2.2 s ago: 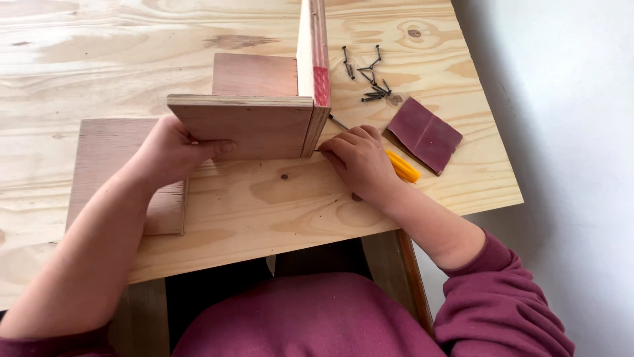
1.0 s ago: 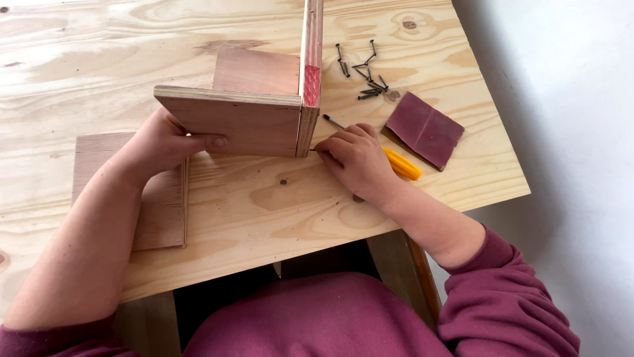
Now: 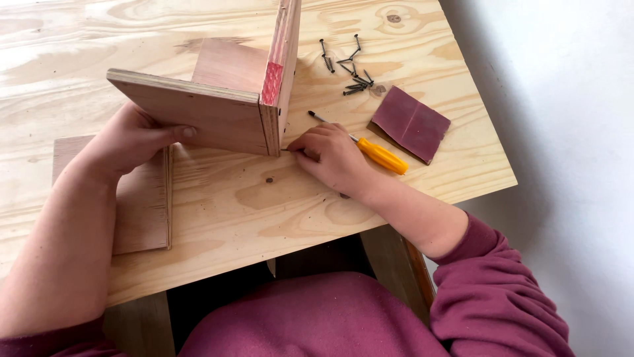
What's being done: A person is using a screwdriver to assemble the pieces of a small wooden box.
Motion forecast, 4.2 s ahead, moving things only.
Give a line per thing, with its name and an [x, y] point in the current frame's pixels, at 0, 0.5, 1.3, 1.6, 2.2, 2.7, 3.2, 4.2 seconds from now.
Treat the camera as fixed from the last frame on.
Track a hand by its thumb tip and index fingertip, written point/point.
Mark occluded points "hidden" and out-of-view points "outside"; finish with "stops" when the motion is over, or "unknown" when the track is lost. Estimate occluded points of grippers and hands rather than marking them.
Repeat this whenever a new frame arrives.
yellow-handled screwdriver: [363, 145] [363, 145] [363, 145] [363, 145] [367, 145] [360, 161] [359, 160] [359, 153]
right hand: [295, 155]/[291, 153] [293, 149]/[289, 149] [288, 154]/[294, 134] [289, 148]/[294, 151] [367, 157]/[374, 144] [368, 165]/[369, 149] [365, 165]/[366, 148] [366, 159]/[369, 148]

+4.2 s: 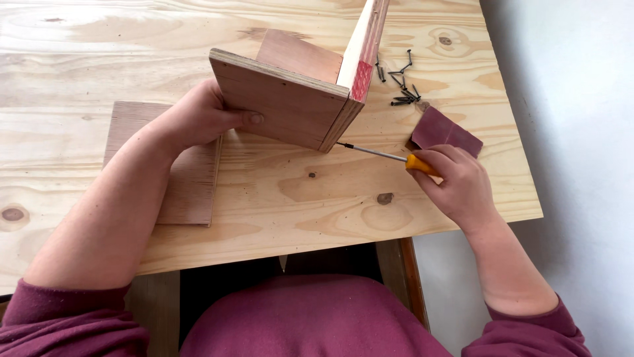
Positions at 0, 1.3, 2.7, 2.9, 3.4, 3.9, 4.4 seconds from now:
right hand: [412, 169]/[418, 158] [418, 161]/[417, 149] [419, 159]/[422, 141] [406, 188]/[421, 159] [407, 180]/[422, 169] [405, 177]/[409, 169] [398, 179]/[417, 147]

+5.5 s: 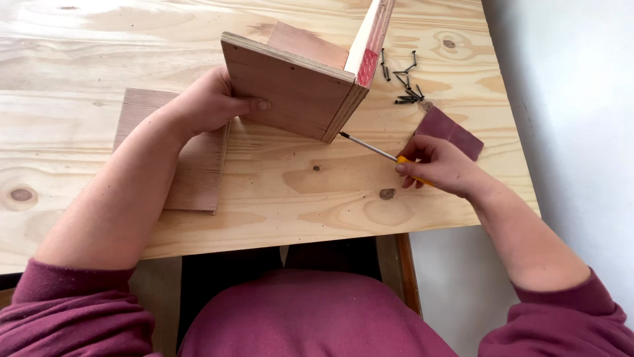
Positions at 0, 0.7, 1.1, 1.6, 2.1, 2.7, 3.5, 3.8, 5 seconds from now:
yellow-handled screwdriver: [400, 161] [393, 154] [393, 150] [379, 154] [388, 163] [396, 160] [401, 162] [400, 160] [393, 153]
right hand: [401, 171]/[405, 157] [392, 152]/[402, 142] [391, 146]/[403, 149] [379, 145]/[382, 141] [363, 148]/[362, 145] [356, 139]/[350, 149] [350, 136]/[352, 151] [345, 145]/[346, 153] [343, 141]/[345, 140]

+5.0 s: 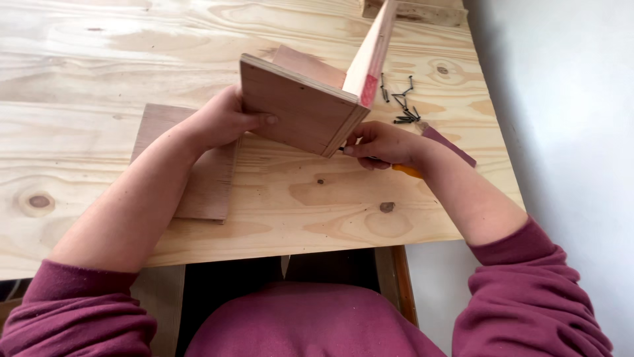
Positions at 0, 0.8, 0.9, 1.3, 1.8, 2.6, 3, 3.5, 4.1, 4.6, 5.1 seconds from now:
partly assembled wooden box: [320, 87] [357, 115] [349, 116] [310, 91] [307, 82] stops
yellow-handled screwdriver: [393, 166] [484, 272] [482, 274] [460, 267] [395, 284] [388, 255] [382, 264] [380, 249] [415, 216] [467, 165] [470, 120]
plain plywood panel: [193, 165] [193, 165] [193, 165] [193, 165] [193, 165] [189, 166] [184, 163] [237, 196] [341, 182] [416, 105] [402, 97]
left hand: [275, 125]/[279, 104] [312, 122]/[303, 113] [295, 121]/[296, 123] [249, 45]/[248, 70] [224, 9]/outside [229, 159]/[176, 81] [228, 161]/[166, 104] [176, 170]/[166, 167] [289, 206]/[270, 152] [87, 87]/[63, 73] [235, 64]/[270, 42]
right hand: [347, 154]/[348, 152] [492, 251]/[478, 242] [503, 251]/[490, 244] [489, 233]/[476, 229] [403, 277]/[381, 263] [375, 254]/[367, 236] [369, 263]/[360, 246] [363, 261]/[355, 219] [393, 213]/[389, 199] [461, 142]/[462, 147] [456, 112]/[458, 120]

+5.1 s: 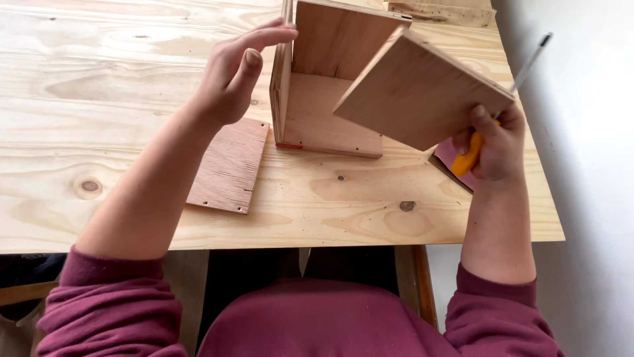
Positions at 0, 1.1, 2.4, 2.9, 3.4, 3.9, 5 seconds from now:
partly assembled wooden box: [326, 77] [323, 71] [332, 72] [344, 58] [344, 58] [344, 69] [358, 89]
yellow-handled screwdriver: [492, 114] [414, 116] [407, 127] [425, 145] [435, 121] [416, 133] [430, 94]
plain plywood panel: [421, 91] [345, 116] [344, 118] [370, 118] [353, 116] [345, 119] [317, 133]
left hand: [259, 55]/[293, 38] [253, 77]/[299, 51] [319, 112]/[294, 89] [353, 127]/[368, 132] [321, 111]/[320, 98] [317, 112]/[303, 97] [286, 158]/[276, 148]
right hand: [477, 105]/[479, 114] [388, 116]/[392, 114] [384, 129]/[393, 123] [411, 127]/[400, 137] [445, 92]/[421, 104] [407, 110]/[407, 115] [416, 77]/[400, 81]

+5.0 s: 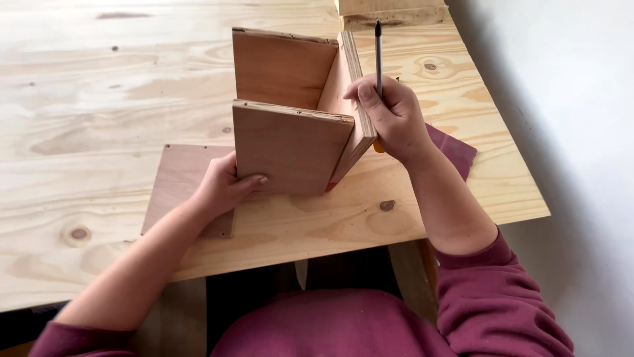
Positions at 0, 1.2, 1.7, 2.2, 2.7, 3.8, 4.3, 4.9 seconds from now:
yellow-handled screwdriver: [379, 97] [377, 100] [411, 122] [393, 167] stops
plain plywood panel: [287, 149] [295, 166] [294, 169] [279, 159] [289, 161] [283, 150] [244, 147] [267, 153]
left hand: [262, 177]/[252, 170] [274, 190]/[260, 186] [275, 192]/[272, 177] [270, 188]/[270, 176] [270, 188]/[268, 181] [268, 176]/[262, 150] [190, 157]/[201, 148] [228, 151]/[229, 156]
right hand: [358, 86]/[346, 91] [356, 86]/[340, 100] [400, 112]/[408, 108] [392, 137]/[390, 121] [391, 124]/[390, 121] [400, 115]/[400, 109] [414, 111]/[399, 105] [416, 109]/[403, 103]

